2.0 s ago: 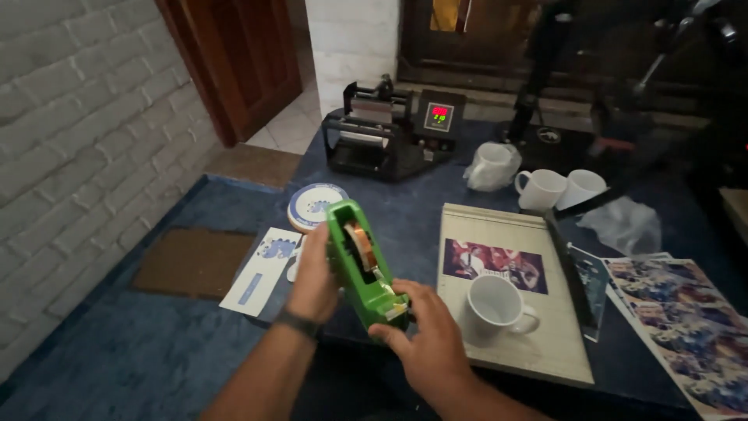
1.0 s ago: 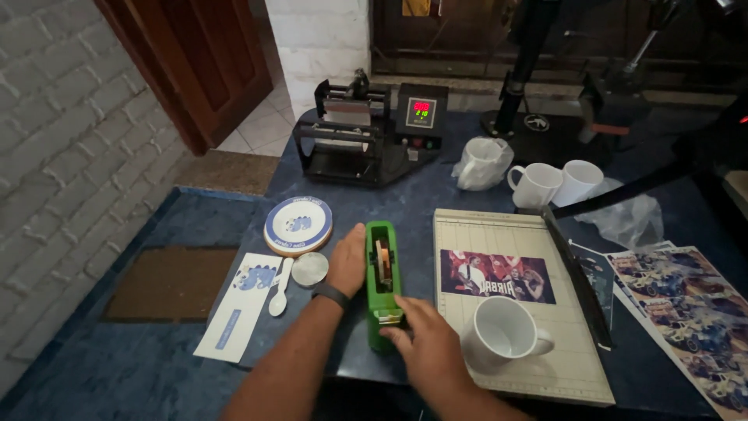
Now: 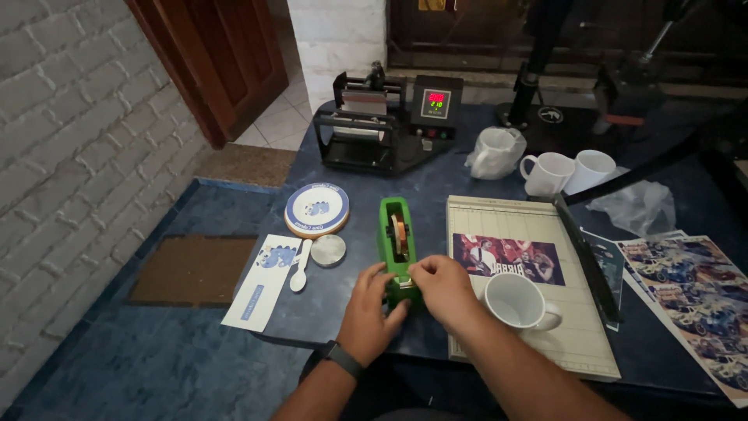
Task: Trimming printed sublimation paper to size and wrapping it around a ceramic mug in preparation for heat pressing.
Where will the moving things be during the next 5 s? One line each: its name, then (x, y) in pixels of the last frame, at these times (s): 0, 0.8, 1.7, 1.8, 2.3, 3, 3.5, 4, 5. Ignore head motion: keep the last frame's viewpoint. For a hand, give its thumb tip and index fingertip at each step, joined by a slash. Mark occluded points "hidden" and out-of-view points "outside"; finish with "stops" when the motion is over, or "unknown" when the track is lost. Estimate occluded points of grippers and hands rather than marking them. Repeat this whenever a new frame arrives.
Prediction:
green tape dispenser: (399, 248) (398, 250) (401, 249) (402, 250) (451, 250) stops
printed sublimation paper strip: (507, 258) (507, 258) (507, 258) (507, 258) (507, 258) (509, 254) (506, 237) (527, 262) (452, 270)
white ceramic mug: (512, 306) (512, 306) (512, 306) (512, 306) (512, 306) (512, 306) (512, 306) (512, 306) (531, 309)
piece of amber heat tape: hidden hidden (406, 307) (413, 316) (549, 206) (535, 209) (549, 183) (598, 192) (576, 286)
left hand: (404, 303)/(397, 276) (408, 304)/(399, 276) (404, 305)/(401, 275) (403, 305)/(398, 271) (420, 324)/(414, 302) (448, 334)/(440, 307) (449, 319)/(442, 294) (468, 274)/(451, 245) (474, 331)/(460, 345)
right hand: (412, 266)/(411, 278) (421, 290)/(417, 299) (408, 312)/(406, 324) (419, 328)/(414, 320) (551, 280)/(548, 201) (549, 282)/(531, 209) (551, 235)/(546, 181) (597, 269)/(594, 188) (570, 330)/(570, 291)

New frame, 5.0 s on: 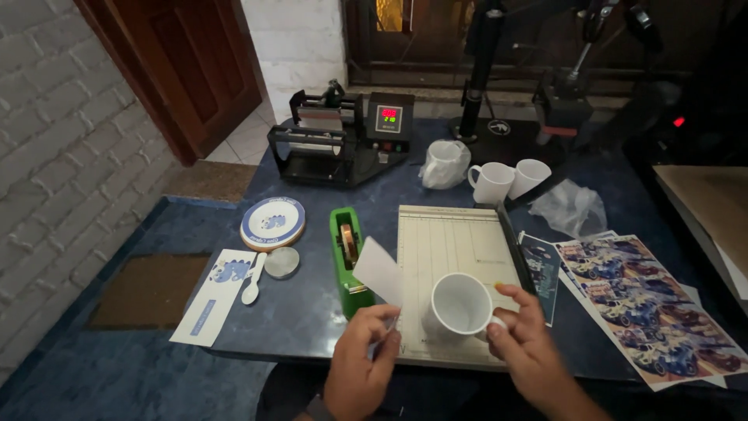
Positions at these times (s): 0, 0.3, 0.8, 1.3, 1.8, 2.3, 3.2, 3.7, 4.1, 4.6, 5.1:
printed sublimation paper strip: (381, 276) (419, 340) (440, 386) (445, 318) (441, 319) (437, 333) (422, 333) (430, 341) (437, 350) (451, 350) (454, 348)
white ceramic mug: (459, 310) (456, 323) (452, 344) (436, 358) (428, 358) (434, 367) (428, 367) (434, 377) (440, 388) (454, 390) (459, 387)
piece of amber heat tape: (499, 287) (501, 291) (496, 306) (478, 318) (464, 309) (449, 308) (455, 319) (474, 330) (516, 322) (531, 344) (530, 353)
left hand: (394, 332)/(382, 346) (429, 381)/(418, 359) (434, 382)/(423, 313) (436, 405)/(424, 310) (436, 406)/(424, 306) (449, 406)/(430, 306) (436, 403)/(411, 344) outside/(414, 360) outside/(408, 370) outside/(427, 348) outside/(429, 346)
right hand: (493, 328)/(495, 291) (496, 336)/(496, 295) (495, 354)/(490, 308) (475, 371)/(474, 319) (461, 372)/(464, 305) (449, 385)/(449, 308) (449, 402)/(453, 322) (457, 400)/(471, 338) outside/(513, 318) (501, 400)/(479, 351) (481, 381)/(484, 340)

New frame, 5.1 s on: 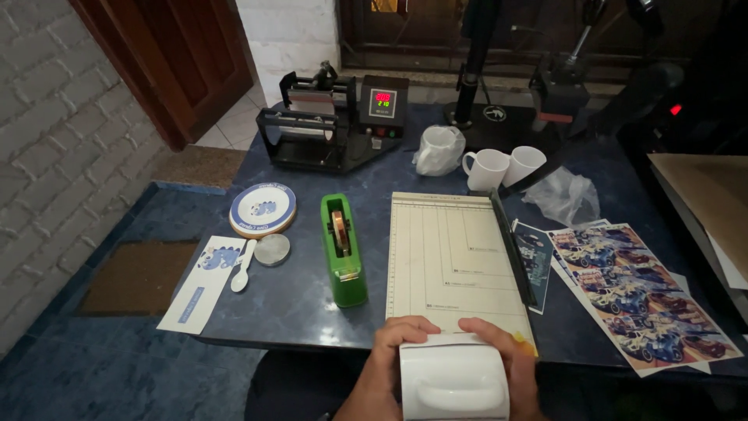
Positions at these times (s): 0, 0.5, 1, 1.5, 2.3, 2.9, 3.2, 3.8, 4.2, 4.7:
printed sublimation paper strip: (449, 339) (452, 341) (453, 348) (457, 359) (458, 361) (459, 363) (451, 350) (438, 364) (440, 359) (428, 365)
white ceramic mug: (452, 379) (455, 381) (457, 388) (463, 396) (465, 397) (467, 400) (457, 386) (427, 340) (428, 335) (432, 337)
piece of amber heat tape: (525, 344) (533, 343) (534, 348) (530, 343) hidden hidden hidden (496, 378) (468, 385) (450, 364)
left hand: (442, 417)/(424, 338) (446, 416)/(429, 338) (442, 420)/(431, 349) outside/(438, 364) outside/(440, 371) outside/(442, 370) (454, 417)/(432, 360) (434, 372)/(401, 310) (437, 368)/(399, 305) (450, 372)/(408, 309)
right hand: (475, 372)/(479, 330) (488, 368)/(476, 337) (499, 373)/(476, 347) (497, 369)/(475, 354) (482, 386)/(484, 357) outside/(516, 360) outside/(522, 354) (517, 381)/(499, 378) (474, 391)/(470, 392) (460, 360)/(453, 366)

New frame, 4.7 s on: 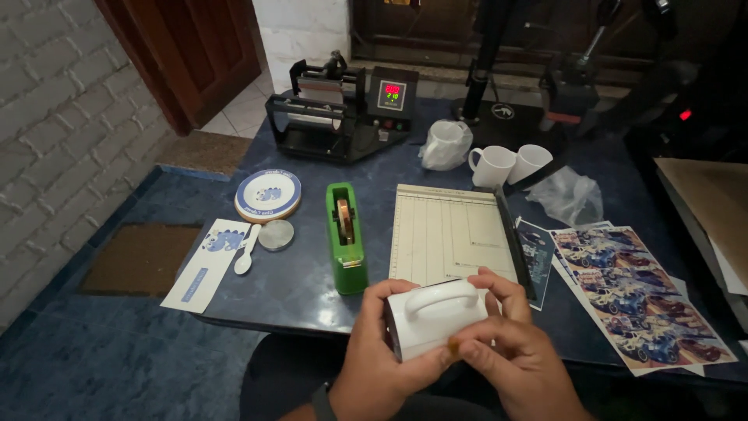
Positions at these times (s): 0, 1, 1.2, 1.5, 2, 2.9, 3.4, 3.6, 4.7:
printed sublimation paper strip: (432, 346) (438, 356) (439, 359) (440, 363) (441, 364) (457, 315) (451, 307) (447, 303) (455, 314)
white ceramic mug: (437, 319) (447, 328) (449, 329) (451, 332) (450, 333) (460, 354) (449, 345) (448, 341) (456, 353)
piece of amber heat tape: (453, 346) (465, 351) (465, 350) (466, 353) (466, 354) (465, 371) (464, 382) (461, 377) (466, 387)
left hand: (454, 352)/(415, 292) (459, 364)/(421, 299) (461, 374)/(420, 301) (462, 368)/(423, 301) (463, 368)/(423, 300) (462, 412)/(425, 334) (460, 394)/(419, 315) (458, 393)/(417, 310) (461, 401)/(430, 316)
right hand: (464, 343)/(456, 349) (467, 352)/(468, 349) (466, 356)/(471, 354) (468, 359)/(472, 357) (465, 358)/(472, 355) (478, 397)/(485, 400) (471, 392)/(508, 361) (516, 380)/(484, 315) (509, 399)/(478, 322)

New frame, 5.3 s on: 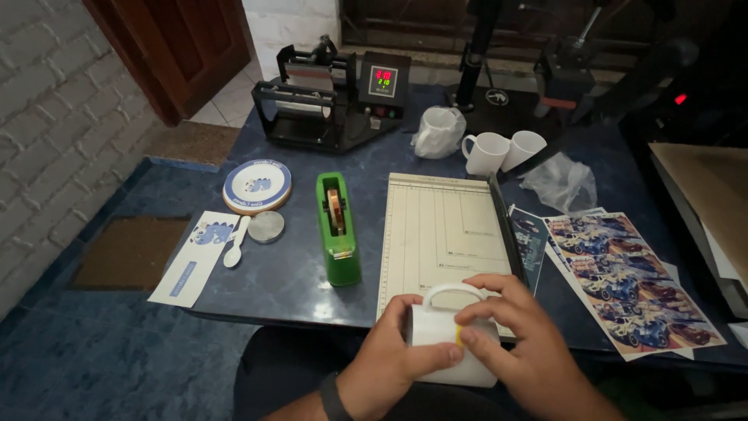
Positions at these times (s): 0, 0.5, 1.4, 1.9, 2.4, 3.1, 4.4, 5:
green tape dispenser: (338, 227) (338, 227) (338, 227) (338, 227) (338, 227) (338, 227) (338, 227) (327, 216)
printed sublimation paper strip: (456, 370) (457, 363) (443, 343) (449, 341) (439, 303) (441, 353) (395, 364) (281, 286)
white ceramic mug: (452, 340) (453, 336) (442, 326) (444, 319) (442, 335) (443, 378) (399, 380) (289, 302)
piece of amber heat tape: (459, 334) (457, 335) (457, 328) (453, 313) hidden hidden hidden hidden
left hand: (457, 347)/(429, 308) (458, 337)/(432, 302) (454, 344)/(423, 294) (452, 325)/(419, 287) (452, 379)/(415, 318) (406, 417)/(404, 382) (360, 406)/(360, 394) (306, 332)/(263, 307)
right hand: (465, 330)/(460, 324) (461, 324)/(465, 324) (457, 305)/(474, 289) (455, 330)/(468, 271) (490, 370)/(488, 316) (482, 420)/(462, 326) (482, 398)/(447, 301) (320, 258)/(354, 225)

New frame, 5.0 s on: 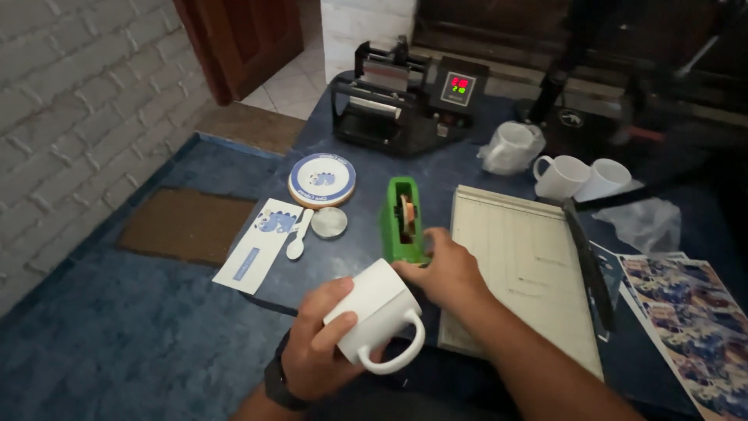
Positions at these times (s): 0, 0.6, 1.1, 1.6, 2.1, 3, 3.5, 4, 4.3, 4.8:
printed sublimation paper strip: (367, 295) (363, 273) (362, 267) (358, 273) (365, 271) (428, 272) (441, 278) (438, 280) (441, 281) (446, 282)
white ceramic mug: (374, 312) (368, 288) (368, 283) (364, 289) (370, 288) (429, 289) (441, 295) (439, 297) (442, 299) (447, 300)
piece of amber heat tape: hidden hidden hidden (430, 249) (430, 248) (449, 294) (451, 293) (450, 304) stops
left hand: (385, 346)/(352, 315) (376, 319)/(347, 288) (380, 316)/(347, 281) (376, 322)/(341, 289) (385, 319)/(344, 290) (419, 313)/(431, 306) (428, 320)/(449, 315) (428, 323)/(449, 319) (428, 321)/(453, 322) (437, 323)/(457, 323)
right hand: (391, 266)/(425, 236) (420, 226)/(421, 235) (431, 234)/(427, 248) (433, 248)/(427, 253) (432, 246)/(429, 263) (454, 305)/(455, 267) (459, 297)/(471, 249) (452, 303)/(468, 247) (453, 307)/(465, 252) (456, 311)/(467, 253)

